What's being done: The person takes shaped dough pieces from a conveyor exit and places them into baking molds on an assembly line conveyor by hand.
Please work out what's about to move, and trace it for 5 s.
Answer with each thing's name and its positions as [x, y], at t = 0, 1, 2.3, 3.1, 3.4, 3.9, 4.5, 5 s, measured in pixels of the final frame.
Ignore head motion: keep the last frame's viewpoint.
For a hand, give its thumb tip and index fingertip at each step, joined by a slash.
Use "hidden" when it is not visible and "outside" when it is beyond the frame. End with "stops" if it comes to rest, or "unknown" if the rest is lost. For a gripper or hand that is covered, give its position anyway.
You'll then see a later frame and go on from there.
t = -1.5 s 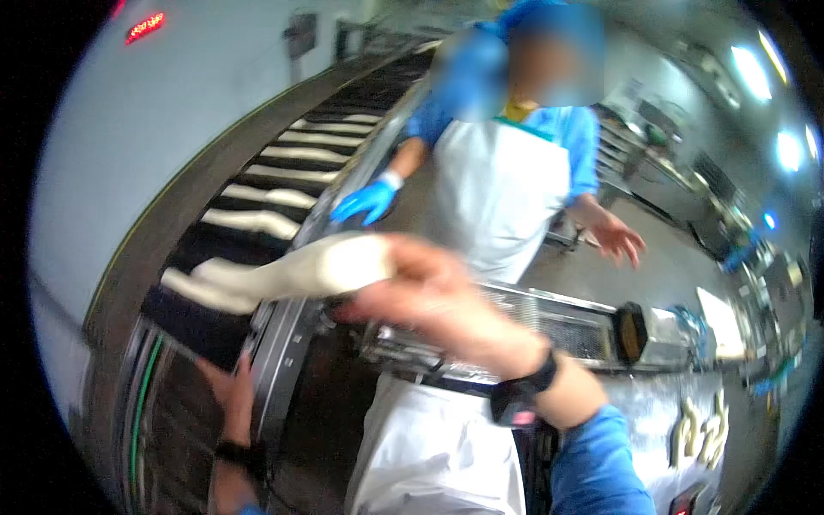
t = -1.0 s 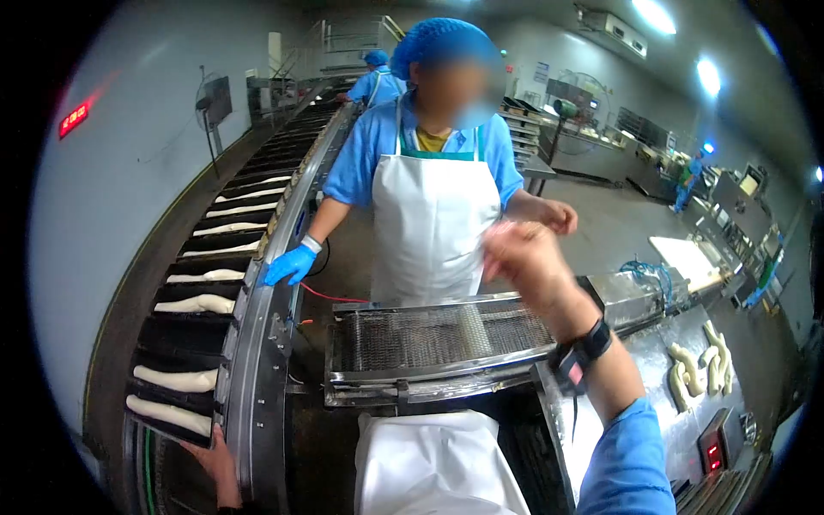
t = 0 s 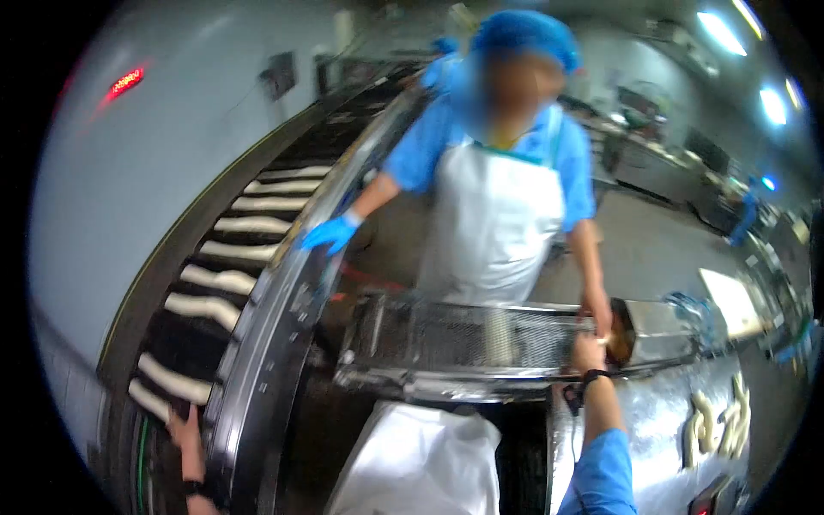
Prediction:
long white dough piece: [600, 339] [144, 349] hidden hidden hidden hidden hidden hidden
black multi-slot baking mold: [193, 341] [180, 361] hidden hidden hidden hidden hidden hidden
black multi-slot baking mold: hidden hidden [329, 163] [329, 163] [329, 163] [329, 163] [275, 229] [273, 233]
left hand: [193, 406]/[168, 401] [160, 367]/[151, 371] [312, 296]/[324, 283] [320, 304]/[322, 286] [321, 304]/[323, 287] [302, 281]/[300, 260] [267, 302]/[248, 290] [264, 306]/[247, 293]
right hand: [579, 348]/[582, 343] [274, 431]/[216, 354] [552, 382]/[589, 352] [552, 346]/[589, 337] [553, 346]/[589, 337] [554, 346]/[588, 338] [558, 340]/[585, 335] [563, 319]/[581, 297]

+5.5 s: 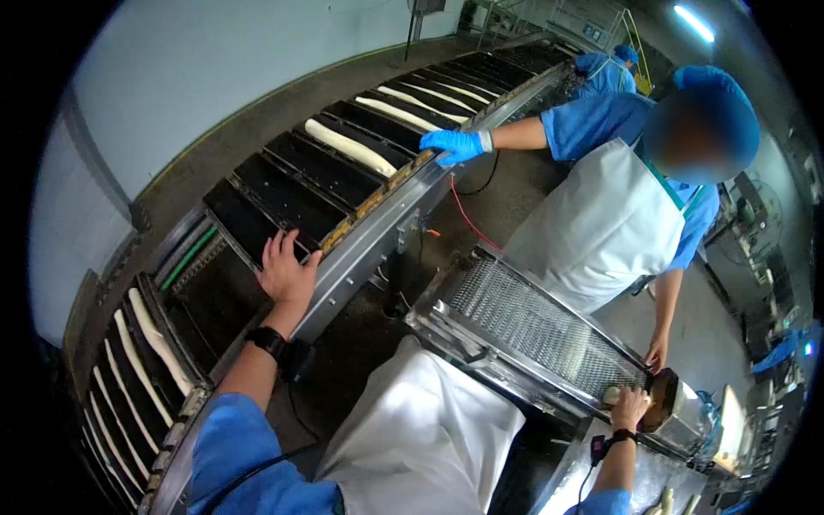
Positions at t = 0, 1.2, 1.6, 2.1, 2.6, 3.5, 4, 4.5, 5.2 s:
long white dough piece: [615, 395] [322, 241] [321, 242] [263, 196] [275, 221] [271, 215] [265, 219] [274, 212] [280, 205]
black multi-slot baking mold: [309, 178] [338, 173] [331, 169] [313, 181] stops
left hand: [315, 257]/[293, 235] [310, 252]/[285, 213] [299, 257]/[308, 218] [249, 138]/[248, 132] [306, 222]/[306, 223] [319, 248]/[306, 257] [305, 254]/[289, 264] [319, 244]/[303, 251] [340, 233]/[328, 244]
right hand: [621, 400]/[623, 394] [575, 395]/[581, 383] [558, 410]/[558, 400] [533, 398]/[532, 384] [524, 399]/[523, 387] [597, 391]/[601, 384] [623, 400]/[633, 382] [634, 403]/[640, 387] [656, 339]/[660, 329]

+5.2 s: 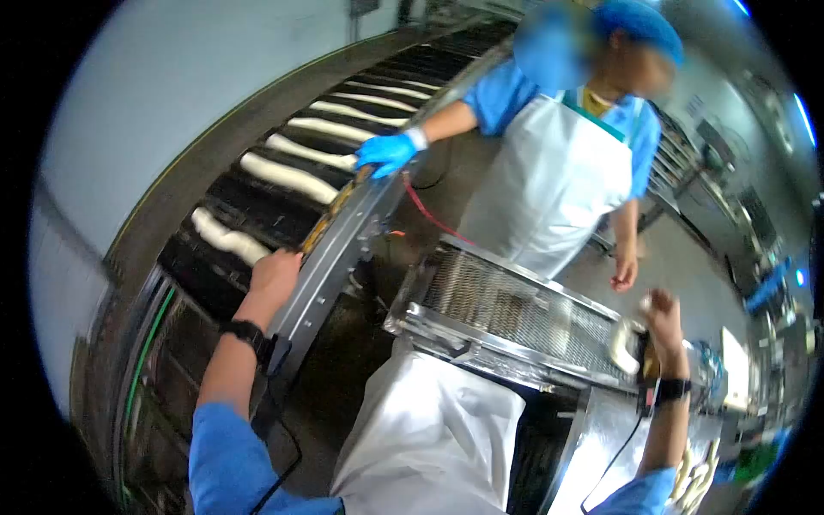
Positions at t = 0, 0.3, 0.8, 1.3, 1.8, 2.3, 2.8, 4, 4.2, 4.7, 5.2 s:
long white dough piece: [232, 241] [232, 241] [213, 223] [207, 240] stops
long white dough piece: [624, 342] [419, 190] [230, 200] [230, 200] [230, 200] [230, 200] [230, 200] [230, 200] [230, 200] [230, 200] [152, 312]
long white dough piece: hidden hidden hidden hidden hidden [626, 269] [626, 269] [126, 306] [91, 381] [120, 394] [113, 381]
black multi-slot baking mold: [261, 209] [261, 209] [261, 209] [261, 209] [239, 200] [239, 207] [222, 211] [159, 315] stops
left hand: [298, 257]/[289, 270] [295, 256]/[285, 267] [277, 235]/[266, 248] [252, 245]/[248, 224] [214, 257]/[207, 247] [211, 257]/[204, 251] [168, 277]/[188, 276] [126, 320]/[119, 320] [89, 372]/[99, 374] [128, 406]/[113, 382] [143, 323]/[130, 299]
right hand: [638, 307]/[641, 297] [556, 178]/[534, 146] [643, 326]/[638, 311] [577, 403]/[570, 391] [537, 393]/[530, 383] [529, 394]/[525, 385] [531, 388]/[526, 380] [537, 370]/[533, 362] [497, 346]/[489, 339] [474, 330]/[462, 324] [523, 262]/[515, 260]

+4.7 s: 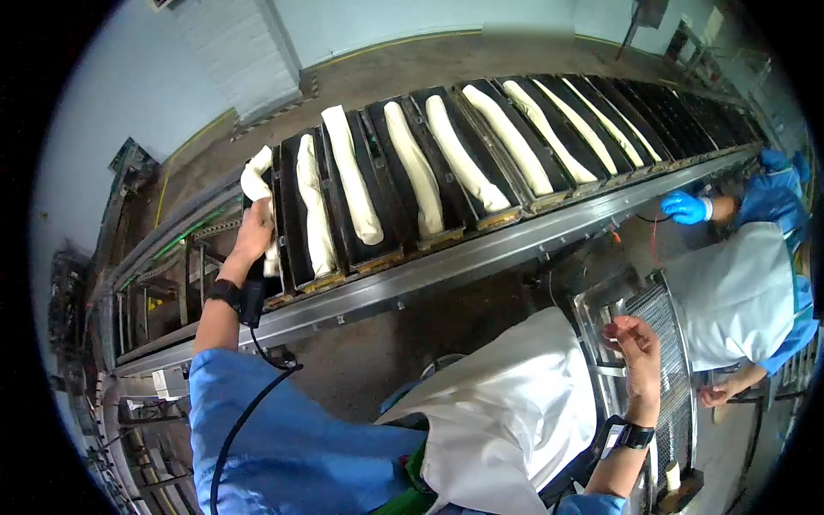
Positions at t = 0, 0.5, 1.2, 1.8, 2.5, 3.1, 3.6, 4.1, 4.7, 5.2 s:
long white dough piece: hidden hidden hidden hidden [724, 444] [726, 426] [725, 413] [718, 409] [676, 147] [585, 99]
left hand: [264, 219]/[263, 193] [335, 164]/[330, 139] [436, 132]/[430, 106] [648, 215]/[667, 214] [640, 207]/[653, 202] [638, 205]/[650, 200] [658, 215]/[667, 207] [656, 211]/[665, 203] [648, 209]/[657, 200] [580, 151]/[587, 116]
right hand: [620, 330]/[615, 321] [670, 308]/[665, 302] [690, 355]/[689, 350] [670, 467]/[679, 471] [700, 439]/[703, 460] [709, 419]/[729, 414] [713, 416]/[727, 402] [714, 394]/[721, 389] [795, 207]/[787, 189] [724, 367]/[731, 356]

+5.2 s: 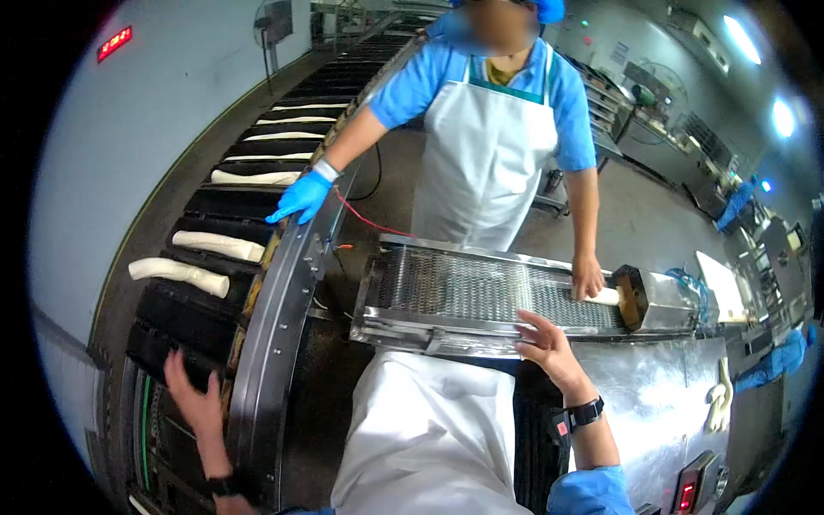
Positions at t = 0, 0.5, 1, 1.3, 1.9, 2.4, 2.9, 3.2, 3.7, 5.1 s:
long white dough piece: hidden hidden hidden hidden [621, 311] [607, 307] [596, 304] [590, 302] [540, 264] [169, 355]
black multi-slot baking mold: [200, 283] [209, 287] [214, 281] [213, 276] [211, 274] [211, 273] [199, 289] [194, 308] stops
left hand: [208, 377]/[176, 351] [235, 402]/[193, 404] [240, 396]/[199, 393] [236, 384]/[191, 379] [231, 389]/[194, 388] [230, 392]/[193, 388] [226, 405]/[190, 406] [227, 416]/[188, 420] [232, 420]/[189, 418] [228, 425]/[186, 428]
right hand: [518, 347]/[518, 314] [588, 336]/[609, 328] [593, 322]/[610, 315] [593, 321]/[610, 314] [597, 321]/[614, 309] [598, 319]/[610, 299] [581, 316]/[587, 294] [569, 316]/[569, 299] [554, 273]/[551, 234] [601, 310]/[603, 301]

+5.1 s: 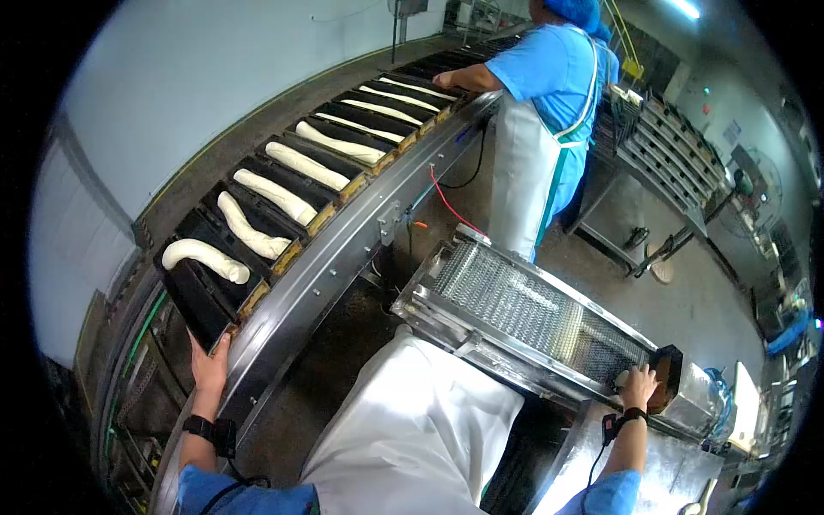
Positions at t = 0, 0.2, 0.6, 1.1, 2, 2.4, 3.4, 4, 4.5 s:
long white dough piece: [627, 379] [625, 361] [282, 289] [180, 291] [158, 278] [171, 274] hidden hidden hidden
long white dough piece: hidden hidden hidden hidden [653, 258] [653, 258] [655, 229] [653, 213] [660, 409]
black multi-slot baking mold: [249, 229] [245, 234] [235, 242] [241, 230] [241, 230] [241, 230] hidden hidden hidden
left hand: [226, 336]/[187, 322] [227, 337]/[188, 324] [200, 333]/[178, 315] [182, 257]/[160, 265] [174, 252]/[165, 248] [175, 232]/[165, 232] [456, 143]/[464, 131] [462, 139]/[466, 129] [448, 144]/[457, 131]
right hand: [628, 384]/[633, 375] [612, 362]/[624, 346] [357, 348]/[377, 251] [421, 276]/[402, 250] [497, 209]/[483, 198] [516, 181]/[506, 178] [619, 221]/[622, 210] [634, 211]/[638, 204] [694, 410]/[688, 419]

